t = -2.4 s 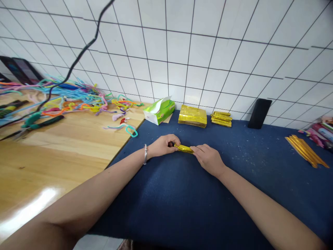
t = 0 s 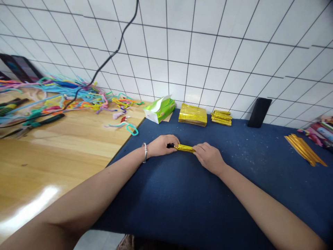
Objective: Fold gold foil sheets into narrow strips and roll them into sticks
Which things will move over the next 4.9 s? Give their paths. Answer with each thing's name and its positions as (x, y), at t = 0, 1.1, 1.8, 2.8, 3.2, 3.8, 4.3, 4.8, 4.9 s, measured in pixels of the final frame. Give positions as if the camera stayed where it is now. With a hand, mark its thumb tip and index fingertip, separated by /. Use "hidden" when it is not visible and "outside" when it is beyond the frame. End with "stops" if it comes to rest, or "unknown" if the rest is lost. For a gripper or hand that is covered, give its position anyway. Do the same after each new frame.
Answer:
left hand: (176, 150)/(178, 149) (177, 150)/(177, 149) (177, 151)/(176, 151) (177, 150)/(177, 148) (178, 151)/(178, 149) (180, 150)/(181, 148) (180, 149)/(181, 148) (179, 145)/(181, 143) (179, 145)/(181, 142)
right hand: (196, 153)/(193, 149) (200, 154)/(198, 149) (201, 154)/(198, 152) (198, 154)/(197, 150) (199, 154)/(196, 150) (197, 153)/(194, 148) (197, 152)/(194, 147) (199, 149)/(197, 146) (200, 148)/(197, 146)

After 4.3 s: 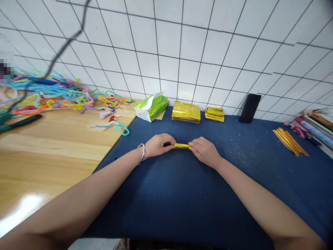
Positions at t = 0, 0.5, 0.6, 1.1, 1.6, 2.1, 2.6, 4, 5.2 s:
narrow folded gold foil strip: (182, 146) (182, 145) (183, 144) (184, 144) (184, 144) (184, 143) (183, 144) (183, 144) (165, 131)
left hand: (174, 147)/(175, 146) (173, 143)/(175, 141) (172, 143)/(175, 140) (174, 145)/(177, 142) (174, 144)/(176, 142) (174, 144)/(176, 142) (174, 144)/(176, 142) (173, 145)/(175, 143) (171, 136)/(174, 130)
right hand: (191, 149)/(188, 145) (194, 146)/(191, 143) (194, 145)/(191, 143) (192, 148)/(191, 143) (192, 148)/(192, 144) (193, 148)/(193, 144) (192, 148)/(193, 144) (196, 148)/(195, 148) (189, 151)/(186, 144)

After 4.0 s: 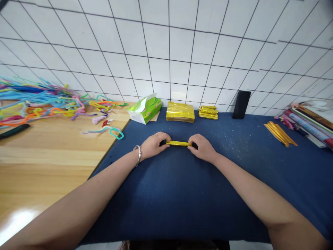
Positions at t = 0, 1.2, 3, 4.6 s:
narrow folded gold foil strip: (178, 143) (160, 131) (208, 108) (212, 107)
left hand: (169, 145)/(171, 143) (166, 136)/(168, 130) (211, 113)/(207, 111) (179, 114)/(178, 111)
right hand: (191, 146)/(191, 146) (185, 150)/(181, 143) (183, 154)/(183, 151) (182, 153)/(180, 151)

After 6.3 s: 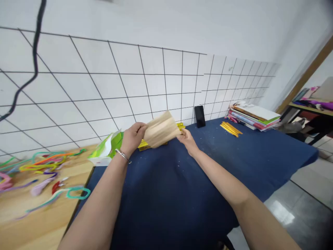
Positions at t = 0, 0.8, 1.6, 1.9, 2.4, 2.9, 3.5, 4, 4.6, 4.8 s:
gold foil sheet with tan paper backing: (162, 129) (163, 164) (157, 166) (156, 166) (155, 166) (156, 166) (153, 169) (152, 171) (154, 169) (155, 170)
left hand: (145, 128)/(147, 128) (141, 173)/(148, 160) (147, 176)/(152, 170) (145, 171)/(144, 175) (144, 169)/(141, 165) (145, 168)/(141, 163) (142, 165)/(147, 164) (138, 166)/(143, 168) (137, 168)/(140, 170) (137, 168)/(140, 172)
right hand: (180, 136)/(180, 130) (175, 157)/(176, 144) (173, 166)/(166, 162) (170, 164)/(171, 165) (168, 166)/(167, 166) (169, 164)/(168, 164) (169, 165)/(166, 164) (168, 166)/(165, 166) (168, 162)/(168, 153) (169, 162)/(167, 162)

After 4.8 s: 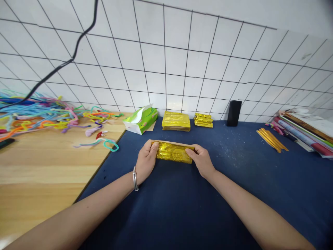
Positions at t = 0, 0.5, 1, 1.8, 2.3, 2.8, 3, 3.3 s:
left hand: (158, 144)/(159, 149) (160, 145)/(161, 150) (161, 147)/(162, 145) (160, 144)/(161, 148) (166, 146)/(164, 142) (172, 170)/(179, 157) stops
right hand: (188, 150)/(186, 150) (191, 148)/(190, 152) (192, 147)/(190, 151) (190, 148)/(194, 156) (184, 150)/(189, 153) (185, 150)/(188, 151) (187, 149)/(187, 143) (166, 172)/(169, 152)

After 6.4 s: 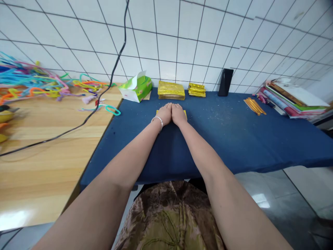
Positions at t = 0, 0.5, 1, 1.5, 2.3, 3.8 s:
left hand: (172, 113)/(174, 104) (172, 113)/(173, 106) (172, 113)/(171, 107) (172, 114)/(170, 107) (172, 117)/(177, 111) (175, 117)/(178, 111)
right hand: (173, 107)/(170, 106) (174, 109)/(172, 106) (174, 113)/(178, 107) unknown

